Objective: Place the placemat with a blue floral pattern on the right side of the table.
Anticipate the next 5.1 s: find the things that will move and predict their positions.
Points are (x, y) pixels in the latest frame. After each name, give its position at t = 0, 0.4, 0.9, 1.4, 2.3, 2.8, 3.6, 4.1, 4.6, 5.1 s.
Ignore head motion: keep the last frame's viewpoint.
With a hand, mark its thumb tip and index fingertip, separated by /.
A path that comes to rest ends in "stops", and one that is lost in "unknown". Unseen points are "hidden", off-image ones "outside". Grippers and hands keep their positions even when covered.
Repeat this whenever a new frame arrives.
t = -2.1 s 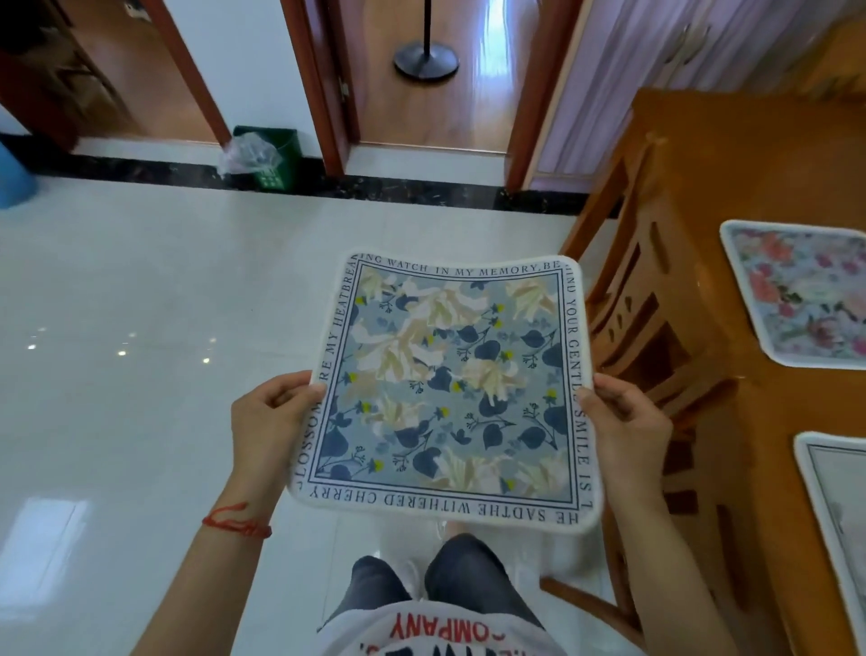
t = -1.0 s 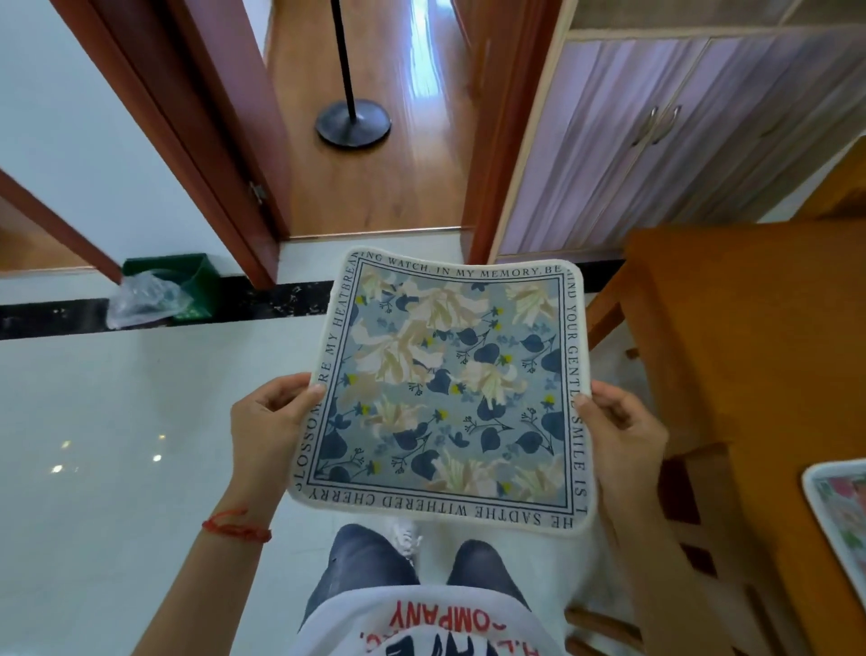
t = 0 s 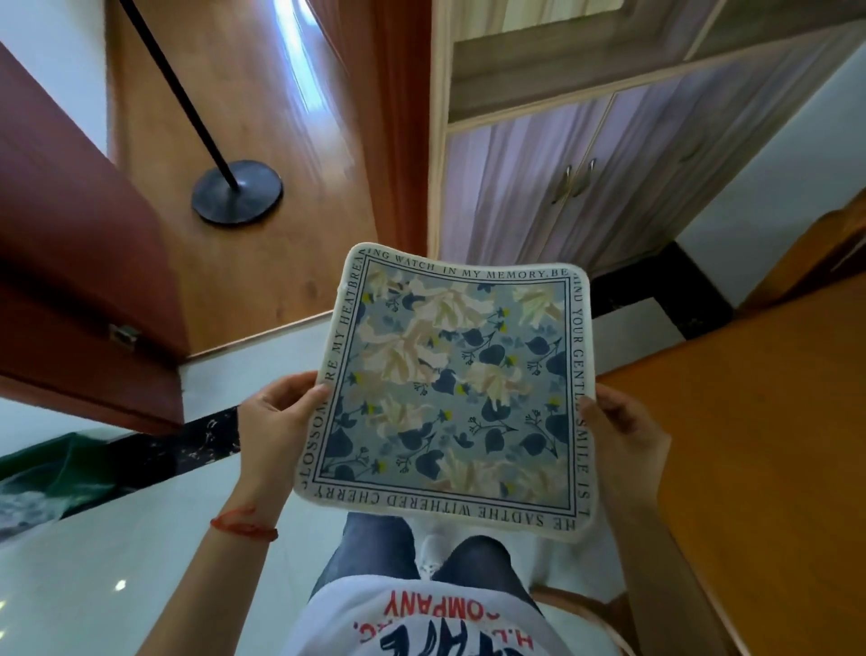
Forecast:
blue floral placemat: (455, 387) (493, 266) (582, 234) (694, 213) (824, 119) outside outside outside outside outside
left hand: (330, 383)/(331, 375) (397, 241)/(401, 232) (503, 190)/(508, 189) (610, 167)/(619, 157) (747, 86)/(758, 75) (833, 75)/(842, 67) outside outside outside outside
right hand: (583, 399)/(582, 387) (600, 318)/(603, 309) (665, 316)/(672, 306) (774, 301)/(783, 292) outside outside outside outside outside outside

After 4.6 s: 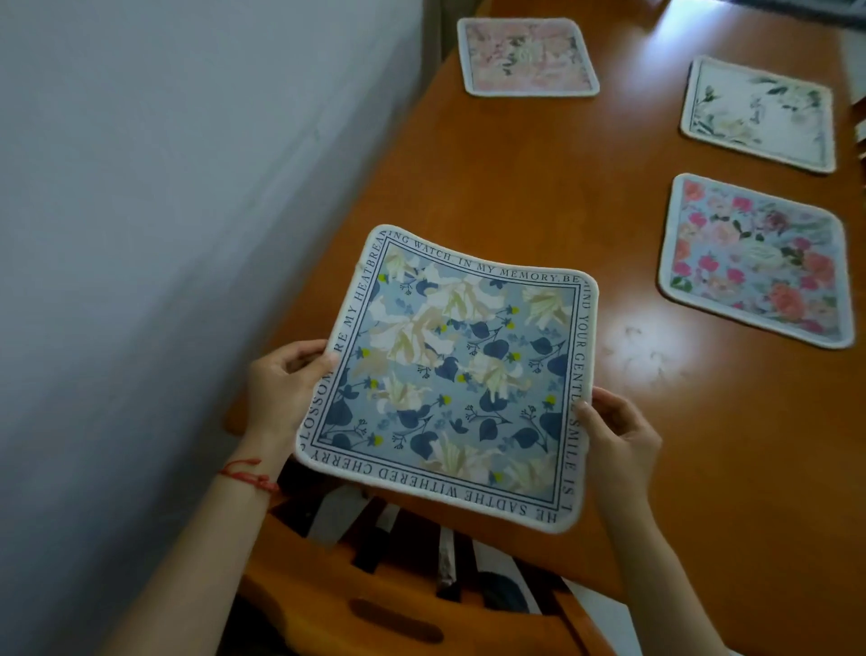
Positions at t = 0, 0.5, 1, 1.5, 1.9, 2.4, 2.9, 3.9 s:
left hand: (336, 354)/(333, 343) (352, 336)/(351, 327) (358, 343)/(358, 340) (366, 344)/(365, 338) (364, 349)/(362, 344) (369, 344)/(368, 338) (368, 345)/(367, 339) (450, 383)/(454, 352)
right hand: (575, 402)/(580, 394) (548, 397)/(552, 388) (555, 405)/(559, 399) (561, 407)/(570, 403) (559, 410)/(567, 405) (563, 410)/(571, 405) (564, 410)/(570, 405) (599, 455)/(623, 442)

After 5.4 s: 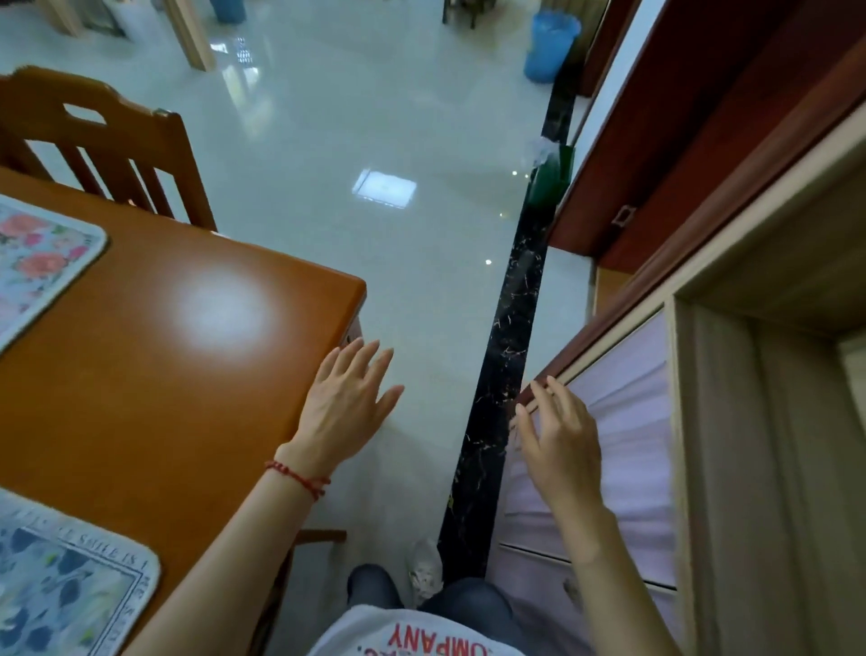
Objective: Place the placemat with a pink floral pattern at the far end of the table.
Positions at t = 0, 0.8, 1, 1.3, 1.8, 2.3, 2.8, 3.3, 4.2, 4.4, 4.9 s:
left hand: (402, 380)/(381, 357) (440, 238)/(417, 245) (442, 192)/(421, 207) (446, 136)/(427, 157) (436, 72)/(418, 98) (385, 21)/(370, 53) outside/(265, 31) outside/(185, 10) outside outside outside
right hand: (522, 405)/(533, 390) (538, 262)/(547, 259) (532, 218)/(540, 220) (530, 145)/(539, 155) (507, 67)/(510, 85) (452, 14)/(453, 19) outside outside outside outside outside

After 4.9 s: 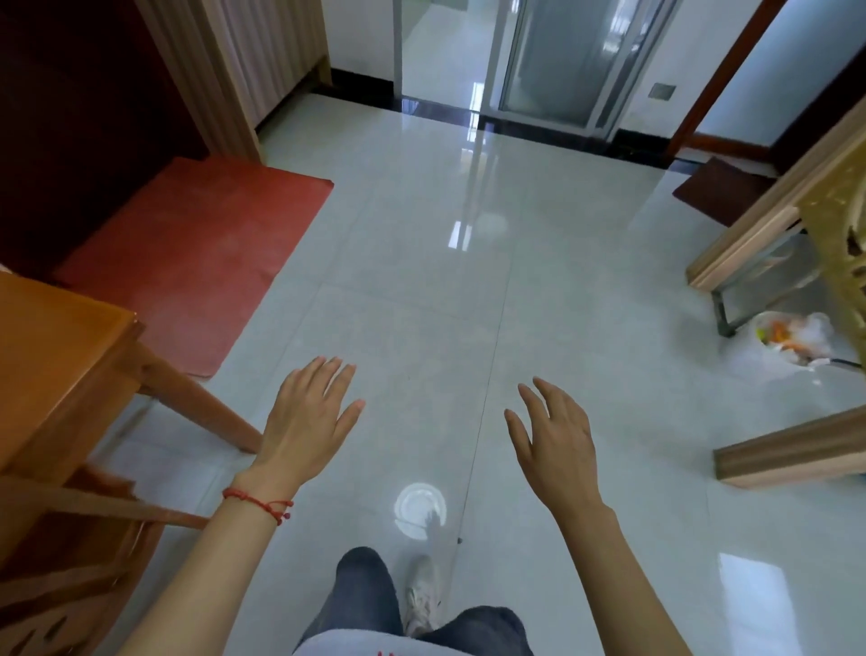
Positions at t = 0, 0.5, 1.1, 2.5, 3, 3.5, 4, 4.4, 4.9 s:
left hand: (361, 385)/(340, 384) (354, 222)/(338, 242) (292, 134)/(279, 162) (12, 60)/(8, 100) outside outside outside outside outside
right hand: (512, 401)/(520, 395) (466, 213)/(475, 223) (382, 116)/(388, 122) (94, 34)/(96, 41) outside outside outside outside outside

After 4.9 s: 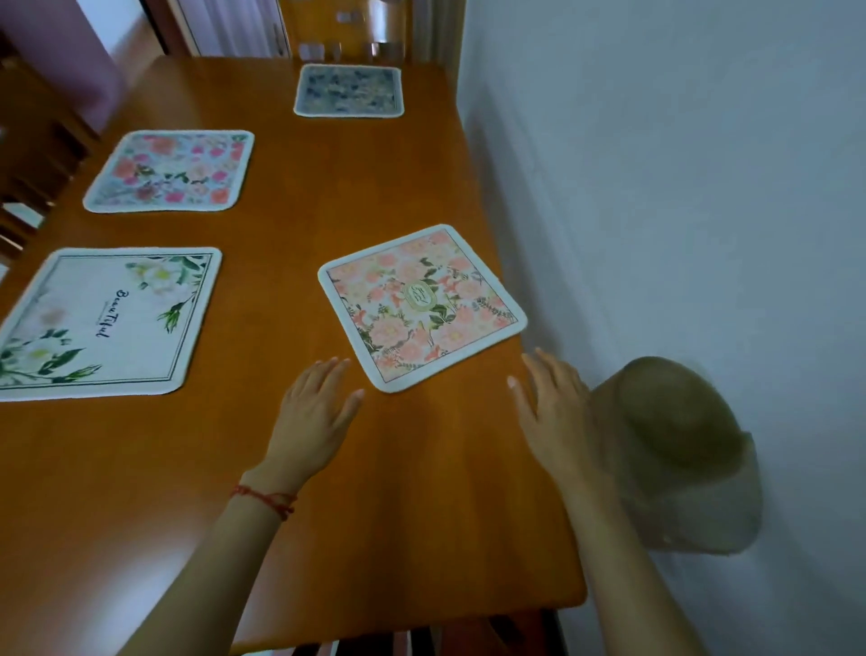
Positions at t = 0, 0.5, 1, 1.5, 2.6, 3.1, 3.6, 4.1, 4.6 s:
pale pink floral placemat: (421, 302) (418, 302) (419, 312) (422, 314) (358, 363) (319, 427) (340, 470) (352, 473) (359, 471)
left hand: (366, 383)/(345, 356) (356, 330)/(335, 321) (357, 322)/(347, 310) (349, 325)/(342, 316) (247, 361)/(246, 355) (184, 433)/(185, 424) (206, 488)/(208, 478) (221, 492)/(221, 476) (230, 493)/(226, 478)
right hand: (510, 375)/(523, 350) (483, 285)/(489, 276) (474, 270)/(482, 260) (470, 276)/(476, 271) (435, 340)/(445, 336) (402, 412)/(415, 403) (425, 454)/(436, 445) (442, 465)/(451, 454) (448, 459)/(455, 448)

